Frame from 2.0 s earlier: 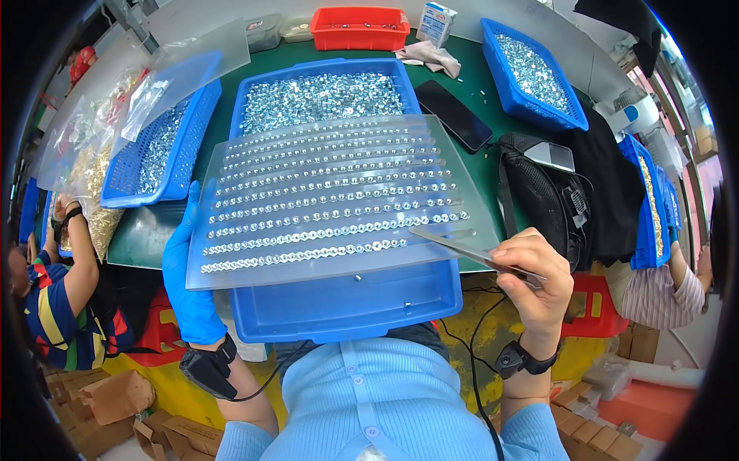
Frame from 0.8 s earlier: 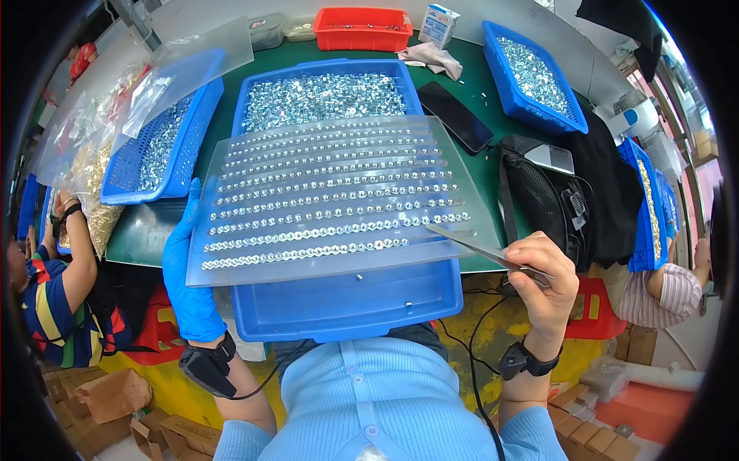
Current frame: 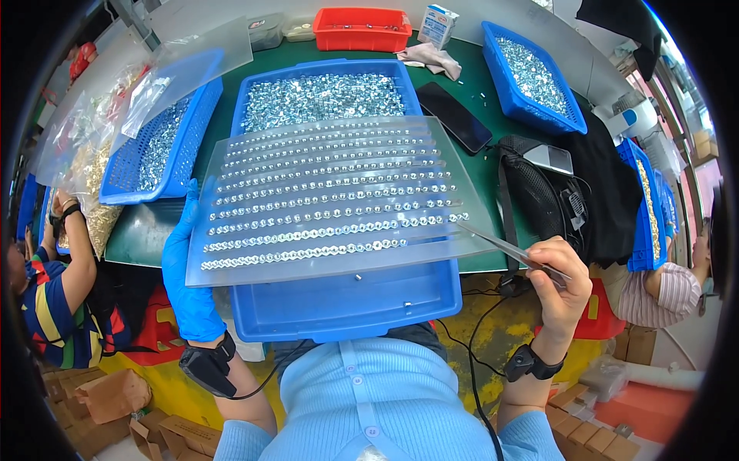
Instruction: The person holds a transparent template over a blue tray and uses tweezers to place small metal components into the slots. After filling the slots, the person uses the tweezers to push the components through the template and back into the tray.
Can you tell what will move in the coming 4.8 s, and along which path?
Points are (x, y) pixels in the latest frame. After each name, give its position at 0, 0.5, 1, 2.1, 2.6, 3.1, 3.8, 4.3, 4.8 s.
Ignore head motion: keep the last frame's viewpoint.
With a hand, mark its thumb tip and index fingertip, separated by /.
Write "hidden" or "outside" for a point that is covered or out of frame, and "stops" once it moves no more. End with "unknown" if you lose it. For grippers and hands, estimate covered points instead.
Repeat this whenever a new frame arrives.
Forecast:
transparent slotted template: (335, 193) (335, 193) (336, 192) (319, 188) (321, 189) (327, 189) stops
metal tweezers: (515, 252) (520, 251) (512, 252) (346, 293) (335, 294) (385, 283) (456, 296) (465, 264) (524, 243)
right hand: (527, 274)/(530, 254) (532, 273)/(535, 251) (521, 275)/(524, 252) (358, 325)/(362, 293) (346, 328)/(350, 298) (400, 312)/(403, 290) (471, 314)/(476, 289) (475, 263)/(463, 253) (541, 242)/(528, 234)

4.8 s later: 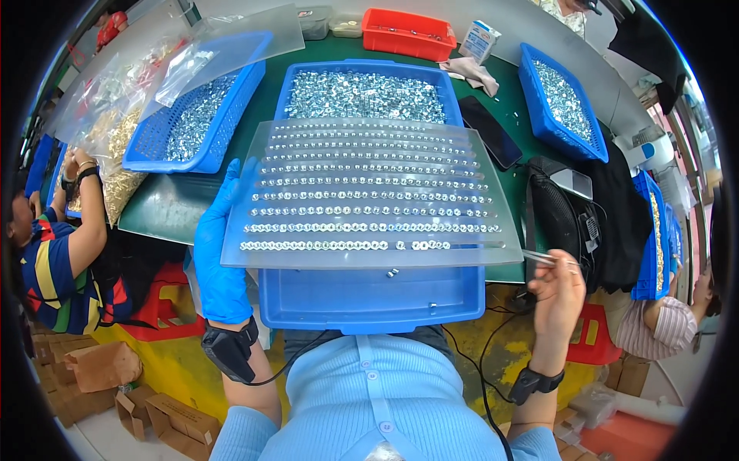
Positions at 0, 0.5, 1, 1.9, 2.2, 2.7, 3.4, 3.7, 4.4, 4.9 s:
metal tweezers: (543, 258) (516, 247) (487, 245) (516, 233) (554, 270) (464, 237) (464, 237) (484, 233) (535, 270) (417, 289)
right hand: (558, 260)/(547, 250) (551, 239)/(539, 233) (495, 242)/(484, 238) (557, 225)/(539, 220) (584, 220)/(565, 215) (443, 232)/(439, 221) (444, 233)/(439, 221) (459, 220)/(454, 207) (598, 259)/(556, 263) (461, 307)/(430, 292)

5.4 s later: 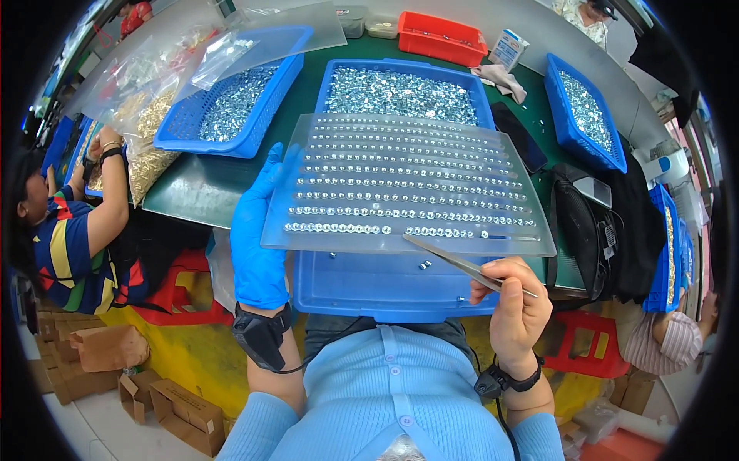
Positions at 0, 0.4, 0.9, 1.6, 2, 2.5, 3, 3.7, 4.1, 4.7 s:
metal tweezers: (469, 267) (501, 267) (537, 271) (516, 282) (463, 283) (380, 271) (398, 266) (459, 265) (471, 267) (425, 263)
right hand: (509, 283)/(481, 271) (543, 283)/(518, 271) (577, 286)/(555, 274) (559, 294)/(535, 283) (472, 317)/(472, 283) (367, 308)/(375, 271) (389, 301)/(397, 265) (461, 302)/(467, 268) (473, 305)/(479, 266) (418, 308)/(427, 266)

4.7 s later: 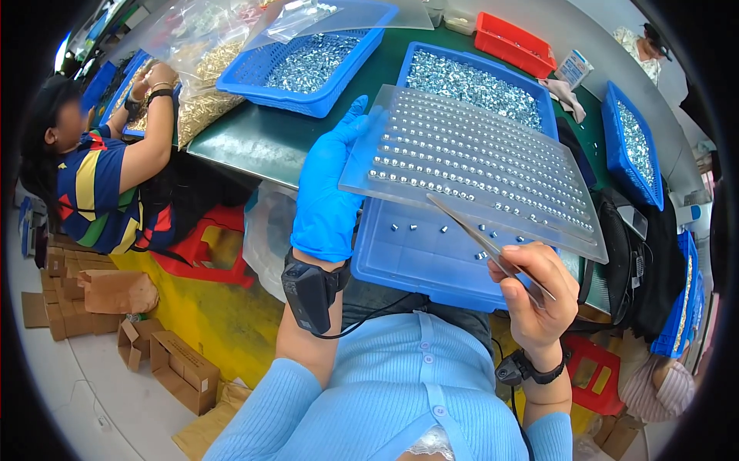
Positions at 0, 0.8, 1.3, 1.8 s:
metal tweezers: (491, 249) (559, 276) (505, 270) (502, 277)
left hand: (360, 118)/(365, 101) (360, 116)/(367, 100) (356, 127)/(360, 106) (350, 134)/(354, 121)
right hand: (492, 285)/(503, 247) (565, 314)/(565, 271) (523, 295)/(530, 277) (572, 264)/(570, 250)

